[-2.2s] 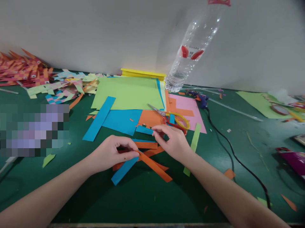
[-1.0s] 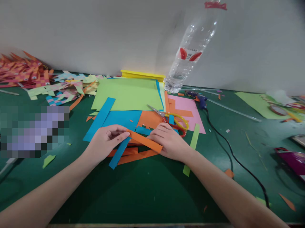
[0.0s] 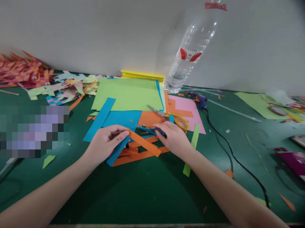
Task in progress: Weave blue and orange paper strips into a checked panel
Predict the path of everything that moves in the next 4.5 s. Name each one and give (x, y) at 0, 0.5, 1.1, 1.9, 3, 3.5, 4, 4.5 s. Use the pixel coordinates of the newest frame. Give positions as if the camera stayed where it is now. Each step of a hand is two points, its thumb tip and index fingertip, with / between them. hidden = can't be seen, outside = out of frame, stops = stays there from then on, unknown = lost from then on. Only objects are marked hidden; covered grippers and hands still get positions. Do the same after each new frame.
blue and orange woven paper piece: (129, 136) (130, 139) (134, 146) (135, 147) (132, 141) (130, 139) (131, 139) (136, 147)
blue paper strip: (152, 129) (163, 132) (170, 120) (169, 122) (169, 123) (173, 119) (162, 130) (153, 139)
left hand: (130, 132)/(130, 133) (130, 133)/(129, 139) (136, 142)/(135, 147) (136, 143)/(136, 148) (132, 137)/(132, 142) (130, 134)/(129, 140) (132, 134)/(129, 141) (140, 142)/(136, 148)
right hand: (157, 131)/(154, 127) (167, 121)/(165, 118) (164, 120)/(164, 118) (168, 116)/(166, 118) (166, 122)/(165, 122) (171, 117)/(170, 118) (158, 131)/(157, 128) (149, 142)/(149, 138)

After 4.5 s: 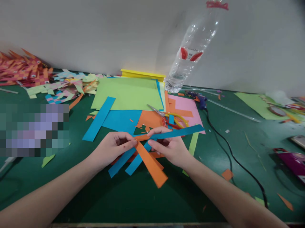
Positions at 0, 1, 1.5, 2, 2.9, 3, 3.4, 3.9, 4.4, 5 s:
blue and orange woven paper piece: (136, 146) (134, 143) (136, 147) (136, 147) (135, 148) (135, 148) (135, 149) (135, 149) (135, 150) (124, 134)
blue paper strip: (153, 139) (148, 138) (146, 144) (147, 144) (133, 163) (132, 167) (133, 161) (132, 161) (131, 165) (121, 145)
left hand: (139, 141)/(136, 148) (135, 137)/(130, 146) (139, 141)/(133, 148) (138, 141)/(132, 149) (137, 139)/(131, 148) (138, 139)/(133, 148) (142, 153)/(142, 150) (141, 153)/(142, 149) (140, 149)/(137, 154) (127, 128)/(124, 131)
right hand: (149, 141)/(149, 137) (151, 139)/(152, 138) (148, 143)/(160, 153) (146, 146)/(152, 153) (142, 150)/(142, 150) (142, 150)/(144, 154) (142, 150)/(147, 155) (142, 149)/(146, 155) (142, 151)/(145, 156) (153, 135)/(154, 140)

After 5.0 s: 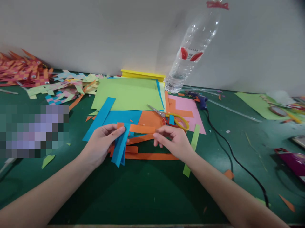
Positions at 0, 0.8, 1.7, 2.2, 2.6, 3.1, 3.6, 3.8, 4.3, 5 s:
blue and orange woven paper piece: (124, 134) (120, 130) (122, 134) (123, 134) (123, 134) (123, 134) (123, 134) (123, 134) (127, 136) (132, 143)
blue paper strip: (122, 146) (114, 145) (116, 148) (116, 148) (116, 148) (116, 148) (116, 148) (116, 148) (120, 151) (124, 155)
blue paper strip: hidden (129, 132) hidden hidden hidden hidden (155, 129) (158, 124) (162, 123) (168, 122)
folded orange paper strip: (143, 138) (137, 139) (138, 141) (138, 141) (138, 142) (145, 146) (152, 151) (157, 155) stops
left hand: (127, 129)/(124, 132) (122, 125)/(120, 130) (128, 129)/(123, 136) (128, 129)/(123, 136) (128, 129)/(123, 136) (128, 128)/(124, 136) (127, 129)/(123, 136) (127, 128)/(123, 136) (129, 132)/(126, 134) (133, 138)/(130, 142)
right hand: (153, 136)/(154, 141) (148, 143)/(144, 138) (148, 142)/(145, 143) (151, 140)/(144, 140) (153, 134)/(154, 139) (150, 133)/(159, 138) (155, 130)/(164, 141) (158, 127)/(162, 137) (163, 122)/(161, 129) (167, 121)/(168, 125)

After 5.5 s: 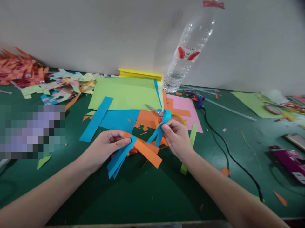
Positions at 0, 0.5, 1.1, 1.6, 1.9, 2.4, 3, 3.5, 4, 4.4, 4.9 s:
blue and orange woven paper piece: (130, 144) (131, 146) (132, 153) (132, 156) (133, 156) (132, 156) (131, 151) (130, 144) (126, 137) (127, 137) (130, 141)
blue paper strip: (122, 156) (122, 158) (121, 166) (120, 168) (120, 168) (120, 168) (120, 164) (123, 156) (122, 150) (125, 150) (130, 153)
blue paper strip: (163, 124) (161, 127) (162, 132) (160, 134) (158, 135) (157, 136) (158, 133) (150, 134) (148, 137) (144, 142) (138, 153)
left hand: (132, 139)/(129, 142) (132, 141)/(130, 144) (134, 149)/(131, 153) (135, 152)/(131, 156) (135, 153)/(130, 156) (134, 153)/(129, 158) (132, 148)/(128, 151) (132, 140)/(126, 144) (126, 131)/(120, 136) (127, 131)/(122, 136) (128, 134)/(125, 139)
right hand: (160, 125)/(164, 131) (157, 130)/(162, 133) (152, 143)/(156, 141) (151, 145)/(154, 143) (150, 146)/(151, 142) (149, 143)/(149, 139) (152, 142)/(151, 137) (147, 142)/(148, 141) (147, 140)/(146, 129) (142, 144)/(141, 139) (137, 152)/(139, 157)

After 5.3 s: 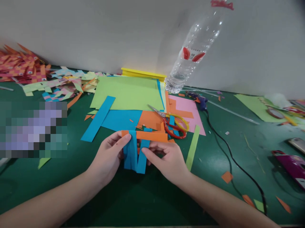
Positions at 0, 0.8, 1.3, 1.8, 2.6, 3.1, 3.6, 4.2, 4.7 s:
blue and orange woven paper piece: (132, 142) (130, 140) (133, 144) (133, 154) (133, 156) (133, 153) stops
blue paper strip: (133, 152) (132, 151) (131, 156) (134, 164) (132, 164) (133, 161) (132, 160) (131, 163) (132, 163)
blue paper strip: (143, 156) (142, 150) (142, 156) (144, 167) (140, 167) (142, 163) (140, 161) (138, 164) (140, 164)
left hand: (133, 135)/(130, 139) (131, 132)/(130, 135) (133, 134)/(131, 137) (140, 142)/(139, 135) (140, 147)/(138, 140) (140, 144)/(137, 136) (136, 140)/(137, 136) (137, 140)/(137, 139) (137, 140)/(137, 139)
right hand: (142, 150)/(143, 155) (140, 160)/(139, 152) (151, 138)/(150, 137) (146, 143)/(146, 145) (146, 149)/(145, 145) (148, 145)/(144, 138) (148, 145)/(143, 136) (149, 145)/(141, 141) (150, 144)/(142, 141)

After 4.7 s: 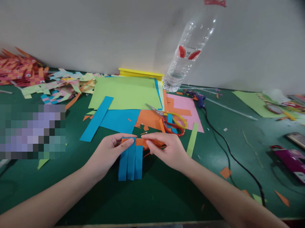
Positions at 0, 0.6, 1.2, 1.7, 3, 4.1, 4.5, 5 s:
blue and orange woven paper piece: (132, 151) (136, 150) (133, 147) (123, 135) (140, 165) stops
blue paper strip: (131, 161) (137, 159) (133, 156) (126, 142) (139, 173) stops
blue paper strip: (139, 162) (144, 159) (141, 157) (133, 142) (148, 175) (148, 173) stops
folded orange paper strip: hidden hidden (154, 151) (152, 152) (137, 98) (129, 116) stops
orange paper strip: hidden hidden (151, 146) (151, 146) (151, 146) (135, 142) (136, 137) (137, 137)
orange paper strip: hidden hidden (110, 146) (110, 146) (110, 146) (130, 135) (130, 132) (127, 130)
left hand: (135, 139)/(136, 138) (135, 139)/(136, 135) (132, 136)/(132, 131) (119, 124)/(117, 119) (141, 151)/(144, 145) (128, 145)/(133, 138) (125, 141)/(130, 138) (124, 139)/(128, 139)
right hand: (148, 142)/(140, 139) (150, 139)/(143, 136) (159, 131)/(153, 121) (153, 155)/(149, 144) (137, 97)/(138, 100) (149, 149)/(150, 146) (147, 150)/(147, 145) (151, 143)/(149, 142)

